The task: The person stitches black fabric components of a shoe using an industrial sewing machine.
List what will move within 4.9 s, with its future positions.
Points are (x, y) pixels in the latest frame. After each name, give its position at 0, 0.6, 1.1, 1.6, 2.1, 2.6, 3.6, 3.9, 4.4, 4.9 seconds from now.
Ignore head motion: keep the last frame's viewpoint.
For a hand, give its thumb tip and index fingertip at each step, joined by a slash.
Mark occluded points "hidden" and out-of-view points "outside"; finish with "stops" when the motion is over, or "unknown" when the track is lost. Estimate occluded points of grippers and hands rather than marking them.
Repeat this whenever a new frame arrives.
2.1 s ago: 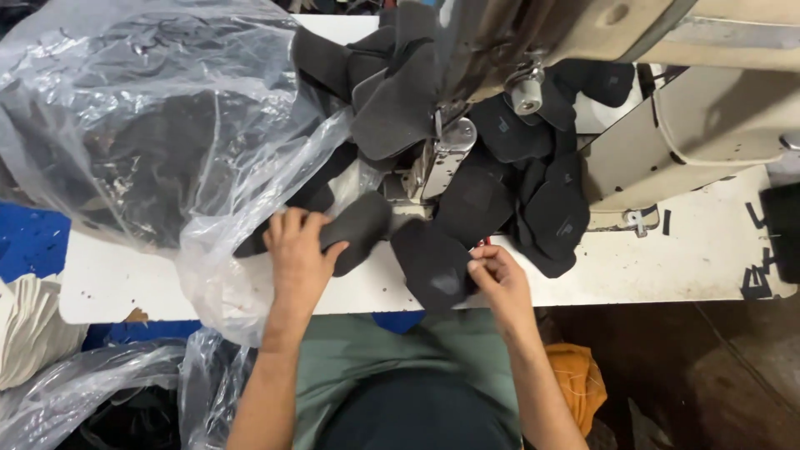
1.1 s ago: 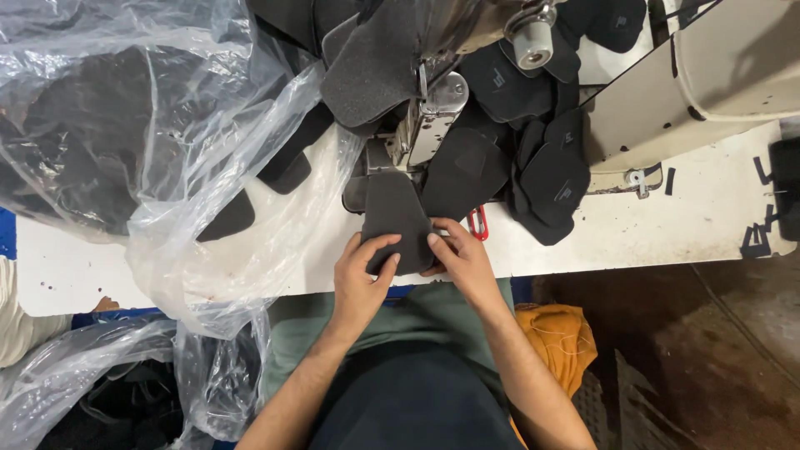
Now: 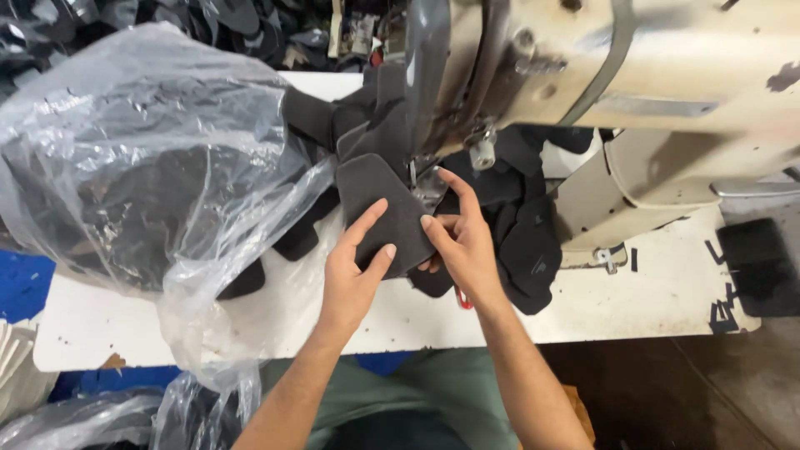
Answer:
dark gray foam shoe tongue lining: (381, 214) (373, 164) (377, 160) (368, 145) (360, 192) (358, 166) (374, 212) (380, 213) (379, 168) (378, 157)
black fabric shoe tongue with logo: (385, 217) (373, 164) (377, 160) (368, 145) (360, 193) (358, 166) (374, 212) (380, 213) (379, 168) hidden
metal sewing machine reverse lever: (756, 189) (756, 189) (760, 174) (756, 177) (759, 177) (762, 177) (753, 183) (748, 181) (718, 196) (753, 179)
left hand: (391, 247)/(385, 202) (372, 202)/(377, 173) (374, 200)/(378, 167) (377, 184)/(370, 147) (387, 230)/(382, 193) (396, 203)/(382, 170) (439, 286)/(389, 218) (462, 280)/(404, 214) (422, 234)/(381, 186) (385, 289)/(361, 254)
right hand: (425, 219)/(440, 177) (619, 183)/(646, 153) (658, 190)/(733, 161) (667, 213)/(734, 160) (656, 195)/(727, 176) (669, 206)/(735, 160) (652, 189)/(733, 164) (658, 211)/(724, 169) (645, 198)/(699, 180) (547, 181)/(551, 141)

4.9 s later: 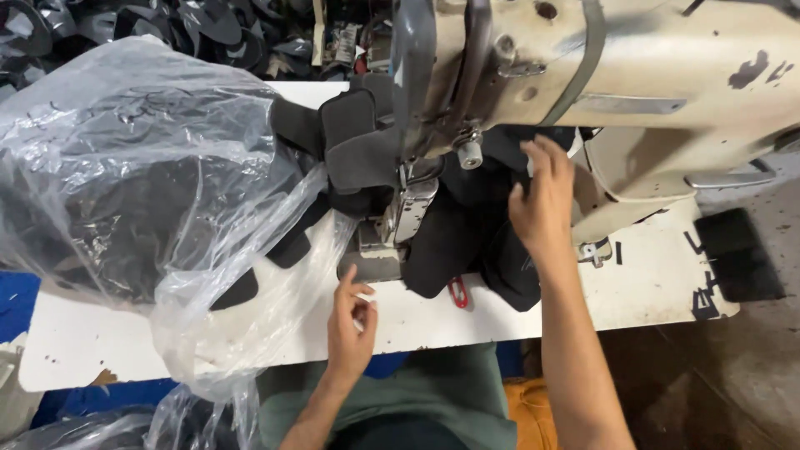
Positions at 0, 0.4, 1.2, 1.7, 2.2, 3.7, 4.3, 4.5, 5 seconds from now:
dark gray foam shoe tongue lining: (234, 289) (234, 289) (200, 301) (369, 277) (386, 278) (366, 196) (366, 193) (369, 190) (354, 169)
black fabric shoe tongue with logo: (438, 252) (438, 252) (409, 289) (412, 296) (395, 290) (371, 196) (369, 192) (371, 188) (361, 167)
metal sewing machine reverse lever: (730, 177) (730, 177) (730, 177) (730, 177) (730, 177) (730, 177) (730, 177) (730, 177) (704, 187)
left hand: (372, 295)/(348, 260) (381, 307)/(363, 273) (232, 282)/(201, 279) (355, 305)/(351, 288) (379, 309)/(375, 292) (374, 230)/(370, 189) (372, 227)/(363, 178) (370, 221)/(366, 173) (359, 210)/(360, 171)
right hand: (530, 185)/(533, 147) (532, 213)/(535, 202) (419, 306)/(418, 293) (422, 307)/(417, 295) (421, 303)/(409, 294) (409, 199)/(439, 157) (407, 200)/(425, 159) (407, 195)/(431, 156) (621, 205)/(664, 183)

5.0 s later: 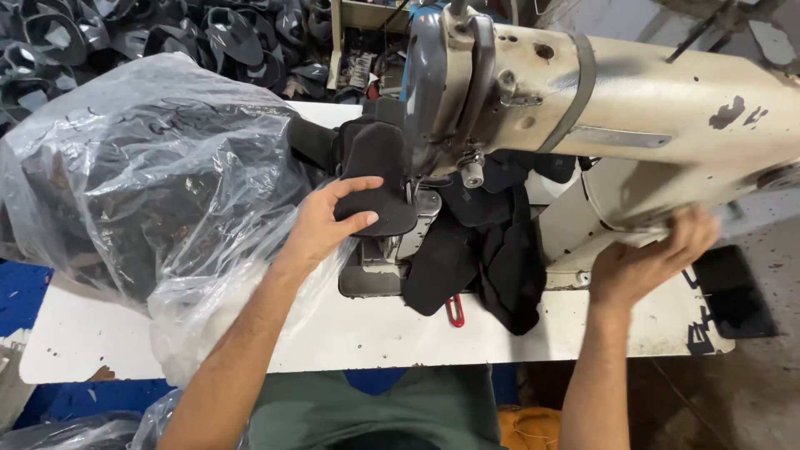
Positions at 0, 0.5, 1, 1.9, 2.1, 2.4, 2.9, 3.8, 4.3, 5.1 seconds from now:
dark gray foam shoe tongue lining: (378, 181) (380, 185) (374, 156) (355, 198) (354, 191) (355, 188) (357, 207) (380, 236) (377, 213) (379, 163)
black fabric shoe tongue with logo: (378, 181) (381, 185) (375, 156) (355, 199) (355, 191) (355, 188) (358, 207) (379, 237) (378, 213) hidden
metal sewing machine reverse lever: (706, 215) (719, 211) (719, 209) (724, 211) (723, 211) (722, 210) (691, 227) (719, 214) (714, 213) (699, 214)
left hand: (375, 222)/(378, 185) (374, 216)/(386, 186) (373, 200)/(379, 162) (396, 231)/(380, 200) (400, 224)/(382, 195) (398, 222)/(379, 189) (394, 266)/(364, 213) (446, 306)/(399, 235) (443, 291)/(399, 224) (389, 304)/(371, 268)
right hand: (627, 229)/(668, 209) (633, 222)/(699, 199) (640, 228)/(692, 199) (643, 233)/(700, 198) (642, 234)/(698, 197) (641, 234)/(697, 197) (623, 231)/(677, 212) (635, 225)/(697, 200) (631, 229)/(687, 200) (466, 305)/(454, 273)

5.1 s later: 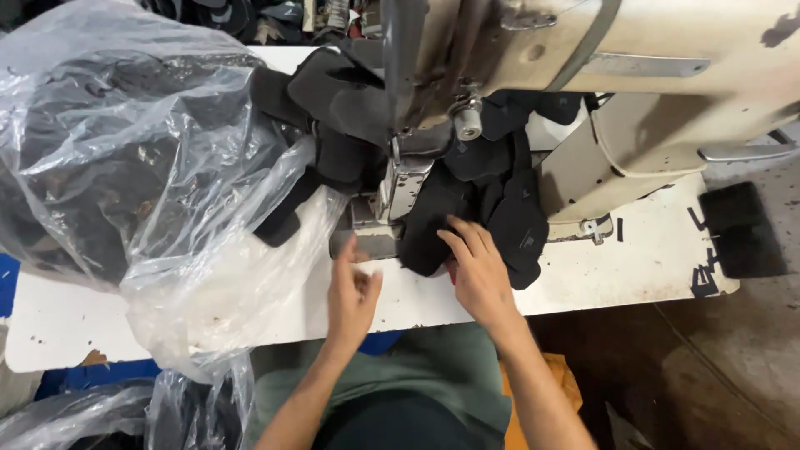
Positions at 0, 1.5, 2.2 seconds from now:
dark gray foam shoe tongue lining: hidden (367, 278) (392, 264)
black fabric shoe tongue with logo: (431, 231) (399, 271) (411, 262)
left hand: (381, 267)/(359, 231) (364, 283)/(337, 230) (392, 289)/(380, 257)
right hand: (462, 263)/(448, 231) (415, 300)/(414, 264) (426, 286)/(420, 266)

